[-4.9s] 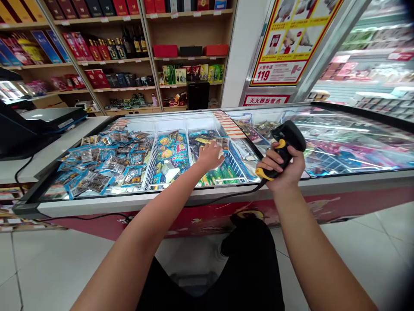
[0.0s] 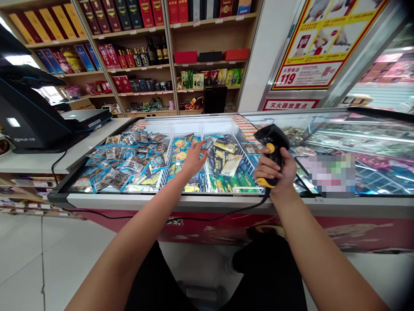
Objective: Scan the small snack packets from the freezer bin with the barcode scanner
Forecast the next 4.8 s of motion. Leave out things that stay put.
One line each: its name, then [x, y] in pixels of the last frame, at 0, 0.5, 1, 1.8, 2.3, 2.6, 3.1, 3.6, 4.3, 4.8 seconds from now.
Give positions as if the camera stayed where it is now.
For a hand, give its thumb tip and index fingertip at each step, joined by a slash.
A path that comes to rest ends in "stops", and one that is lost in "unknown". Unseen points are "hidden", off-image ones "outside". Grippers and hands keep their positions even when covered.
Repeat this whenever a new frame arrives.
black and yellow barcode scanner: [273, 149] [272, 147] [272, 149] [248, 137] [238, 150] [237, 155] [253, 141] [262, 136] [253, 140] [252, 142]
small blue-edged snack packet: [207, 144] [239, 148] hidden hidden hidden hidden hidden hidden hidden hidden
small blue-edged snack packet: hidden hidden hidden [195, 143] [193, 141] [193, 141] [194, 139] [216, 146] hidden hidden
left hand: [208, 151]/[206, 142] [250, 161]/[240, 150] [200, 170]/[197, 154] [199, 149]/[200, 145] [191, 139]/[197, 137] [191, 139]/[193, 137] [194, 140]/[196, 134] [219, 152]/[218, 146] [158, 149]/[150, 142] [153, 149]/[157, 149]
right hand: [277, 147]/[266, 154] [280, 147]/[268, 152] [280, 149]/[271, 151] [249, 132]/[242, 136] [237, 143]/[233, 153] [234, 147]/[231, 158] [257, 133]/[247, 142] [268, 130]/[258, 136] [256, 133]/[248, 139] [255, 135]/[246, 140]

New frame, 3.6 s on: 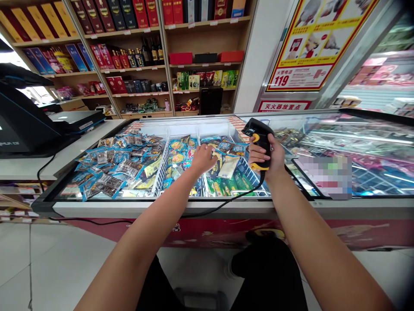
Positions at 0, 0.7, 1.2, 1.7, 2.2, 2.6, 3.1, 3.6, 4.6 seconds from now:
black and yellow barcode scanner: [260, 139] [251, 143] [250, 145] [248, 146] [238, 158] [242, 154] [245, 151] [250, 147] [248, 148]
small blue-edged snack packet: hidden hidden [150, 144] [174, 140] [185, 149] [191, 150] [189, 150] [201, 150] hidden
left hand: [217, 154]/[215, 149] [154, 152]/[145, 145] [148, 153]/[152, 152] [168, 129]/[175, 131] [181, 131]/[190, 133] [183, 133]/[198, 137] [182, 133]/[194, 135] [198, 153]/[198, 144] [169, 152]/[156, 147]
right hand: [266, 133]/[256, 139] [254, 136]/[246, 142] [253, 138]/[243, 143] [249, 140]/[242, 146] [234, 153]/[234, 162] [239, 149]/[234, 158] [244, 144]/[242, 155] [250, 139]/[244, 147] [248, 141]/[244, 150]

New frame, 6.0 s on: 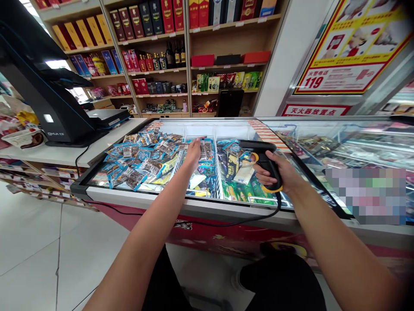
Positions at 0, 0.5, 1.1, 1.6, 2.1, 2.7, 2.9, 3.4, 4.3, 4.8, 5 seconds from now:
small blue-edged snack packet: [206, 150] [214, 153] [223, 155] [233, 164] hidden hidden hidden hidden hidden hidden hidden
small blue-edged snack packet: hidden hidden hidden hidden hidden [206, 141] [197, 137] [203, 139] [208, 145] [225, 157] hidden
right hand: [263, 153]/[258, 165] [260, 154]/[253, 163] [270, 145]/[266, 155] [270, 145]/[267, 156] [268, 147]/[265, 157] [257, 154]/[256, 163] [257, 154]/[254, 165] [258, 155]/[253, 165] [263, 150]/[263, 163] [262, 150]/[266, 164] [262, 150]/[260, 160]

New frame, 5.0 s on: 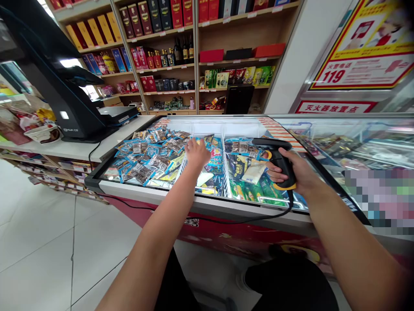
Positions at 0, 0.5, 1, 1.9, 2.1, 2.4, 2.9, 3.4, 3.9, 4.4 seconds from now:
black and yellow barcode scanner: [278, 156] [278, 156] [275, 159] [272, 163] [273, 164] [280, 155] [280, 155] [262, 145] [258, 142] [253, 148]
small blue-edged snack packet: hidden [206, 142] [209, 143] [210, 142] [209, 142] [215, 145] [224, 150] hidden hidden hidden
small blue-edged snack packet: hidden hidden hidden hidden hidden hidden hidden hidden [186, 136] [200, 131]
left hand: [209, 151]/[203, 141] [209, 154]/[207, 149] [214, 148]/[214, 145] [213, 142]/[213, 144] [212, 143]/[211, 142] unknown
right hand: [275, 149]/[272, 160] [274, 149]/[274, 162] [270, 153]/[267, 161] [269, 157]/[263, 166] [270, 155]/[265, 165] [279, 145]/[276, 158] [277, 147]/[274, 157] [259, 137]/[253, 146] [257, 136]/[252, 142] [248, 140]/[245, 149]

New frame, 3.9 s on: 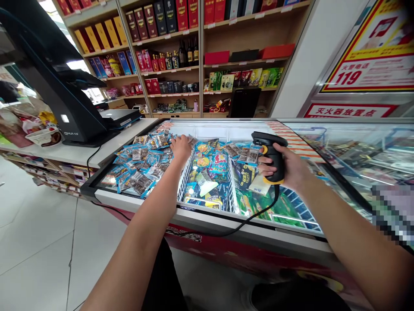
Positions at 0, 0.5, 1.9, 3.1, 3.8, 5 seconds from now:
black and yellow barcode scanner: [272, 152] [266, 159] [272, 155] [278, 151] [276, 152] [268, 159]
small blue-edged snack packet: [190, 142] [205, 136] [212, 142] hidden hidden hidden
left hand: [190, 145]/[186, 140] [205, 142]/[203, 136] [210, 147]/[208, 139] unknown
right hand: [270, 144]/[264, 151] [261, 150]/[256, 159] [269, 146]/[262, 157] [275, 142]/[266, 151] [272, 143]/[265, 152] [260, 150]/[258, 159]

